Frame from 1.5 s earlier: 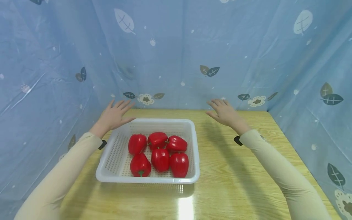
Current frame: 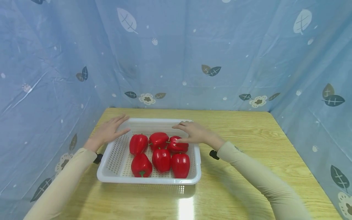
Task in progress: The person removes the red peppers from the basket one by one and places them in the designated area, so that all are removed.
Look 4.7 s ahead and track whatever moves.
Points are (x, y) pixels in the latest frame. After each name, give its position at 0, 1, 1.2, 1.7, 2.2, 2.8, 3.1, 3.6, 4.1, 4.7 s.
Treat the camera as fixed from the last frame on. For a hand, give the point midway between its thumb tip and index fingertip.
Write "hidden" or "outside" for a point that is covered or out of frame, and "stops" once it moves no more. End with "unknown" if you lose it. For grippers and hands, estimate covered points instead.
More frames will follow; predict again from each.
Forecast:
red bell pepper: (178, 145) (177, 144) (177, 143) (178, 140) (179, 134) (185, 126) (189, 124) (198, 122) (206, 125) (217, 129)
right hand: (175, 136) (172, 143) (172, 143) (174, 139) (177, 132) (185, 124) (189, 122) (198, 120) (208, 122) (219, 126)

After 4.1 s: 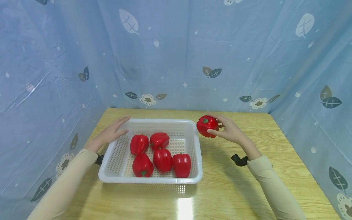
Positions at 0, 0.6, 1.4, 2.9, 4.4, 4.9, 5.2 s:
red bell pepper: (207, 126) (218, 130) (232, 137) (249, 138) stops
right hand: (209, 123) (220, 128) (233, 134) (249, 132) (223, 127) (209, 129) (203, 130)

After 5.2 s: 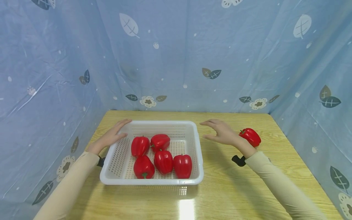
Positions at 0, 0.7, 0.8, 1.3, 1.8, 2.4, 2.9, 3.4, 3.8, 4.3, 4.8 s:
red bell pepper: (183, 166) (183, 166) (183, 166) (183, 166) (183, 166) (182, 166) (183, 167) (183, 166) (184, 164) (185, 156) (190, 150)
right hand: (203, 131) (188, 141) (187, 143) (182, 151) (178, 161) (178, 165) (178, 166) (178, 166) (179, 163) (181, 155) (187, 148)

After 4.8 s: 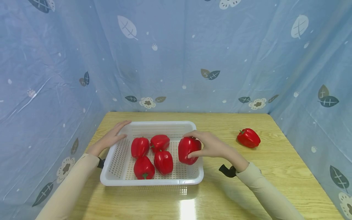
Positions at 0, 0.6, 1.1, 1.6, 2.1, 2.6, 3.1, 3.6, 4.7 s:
red bell pepper: (189, 150) (201, 146) (210, 146) (218, 151) (229, 155) (240, 157) (250, 156) (257, 155) (257, 154)
right hand: (187, 148) (200, 144) (210, 143) (218, 148) (229, 153) (241, 154) (252, 153) (258, 151) (258, 146)

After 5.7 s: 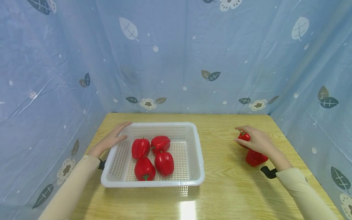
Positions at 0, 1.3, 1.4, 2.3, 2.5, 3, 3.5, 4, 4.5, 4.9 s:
red bell pepper: (164, 164) (164, 164) (164, 164) (164, 164) (164, 164) (164, 164) (164, 163) (164, 162) (167, 157) (172, 152)
right hand: (237, 135) (195, 141) (191, 143) (170, 159) (167, 161) (163, 166) (162, 166) (162, 165) (166, 159) (171, 154)

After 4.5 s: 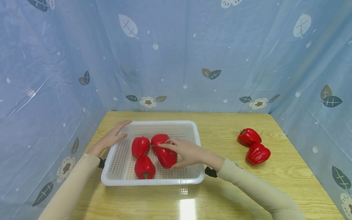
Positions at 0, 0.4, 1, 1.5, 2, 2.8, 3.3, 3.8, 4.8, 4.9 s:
red bell pepper: (167, 156) (172, 151) (184, 141) (197, 134) (211, 128) (220, 131) (224, 133) (228, 135) (232, 136) (231, 136)
right hand: (166, 158) (170, 153) (184, 143) (198, 135) (212, 129) (220, 131) (223, 133) (227, 135) (233, 134) (232, 133)

